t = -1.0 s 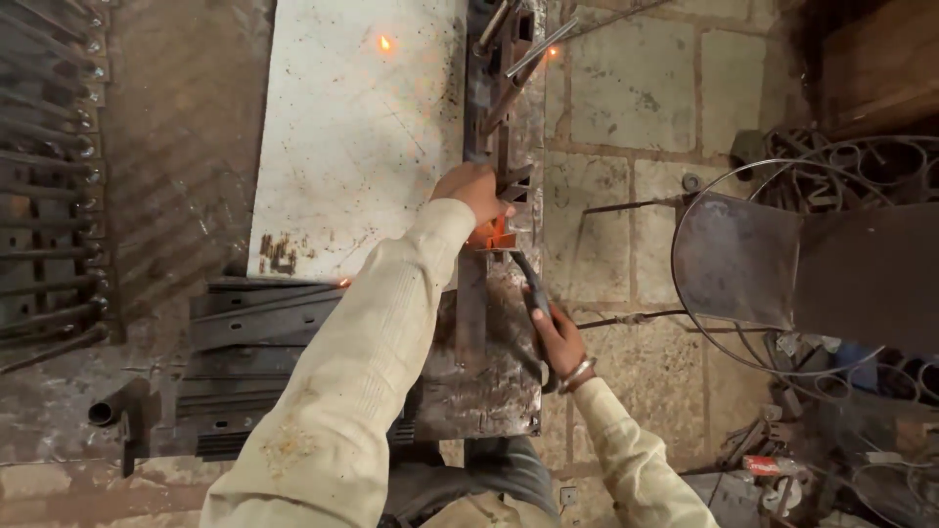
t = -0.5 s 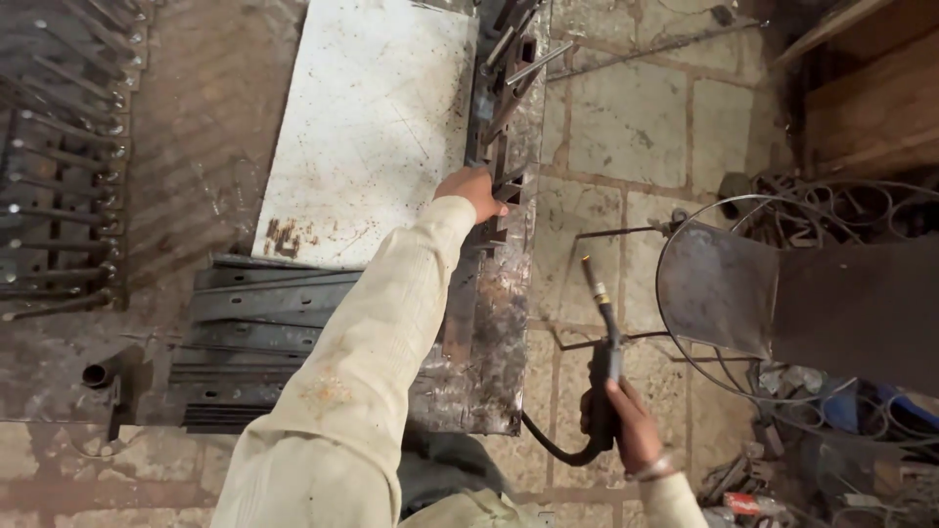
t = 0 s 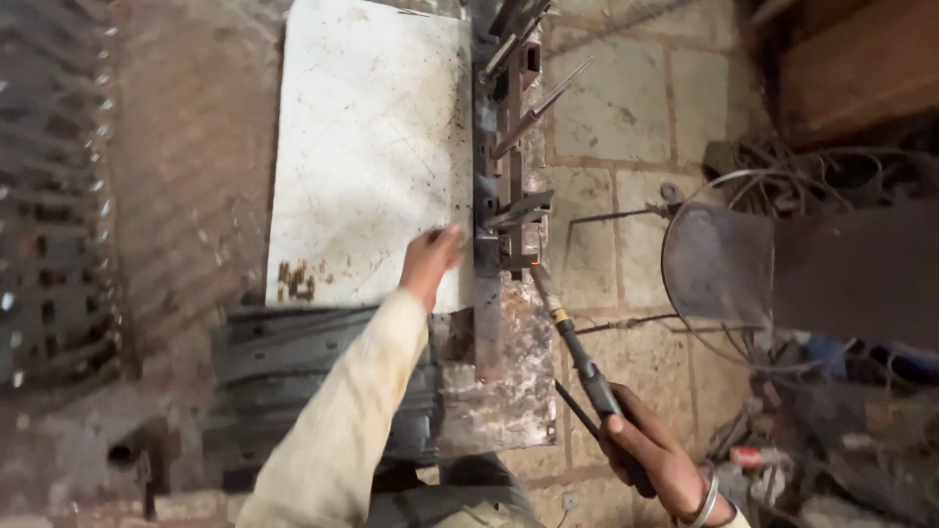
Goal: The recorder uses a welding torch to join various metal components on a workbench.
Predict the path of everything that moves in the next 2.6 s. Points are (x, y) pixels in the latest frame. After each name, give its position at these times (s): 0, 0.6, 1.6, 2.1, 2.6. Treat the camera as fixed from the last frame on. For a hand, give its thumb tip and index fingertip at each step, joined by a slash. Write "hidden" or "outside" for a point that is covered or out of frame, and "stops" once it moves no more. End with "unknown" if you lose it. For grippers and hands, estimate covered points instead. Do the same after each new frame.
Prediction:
black MIG welding torch: (593, 384) (423, 315) (427, 289) stops
left hand: (456, 231)/(460, 234) (408, 271)/(439, 300) (438, 247)/(427, 282) stops
right hand: (608, 416)/(589, 391) (410, 323)/(429, 314) (407, 304)/(436, 296) stops

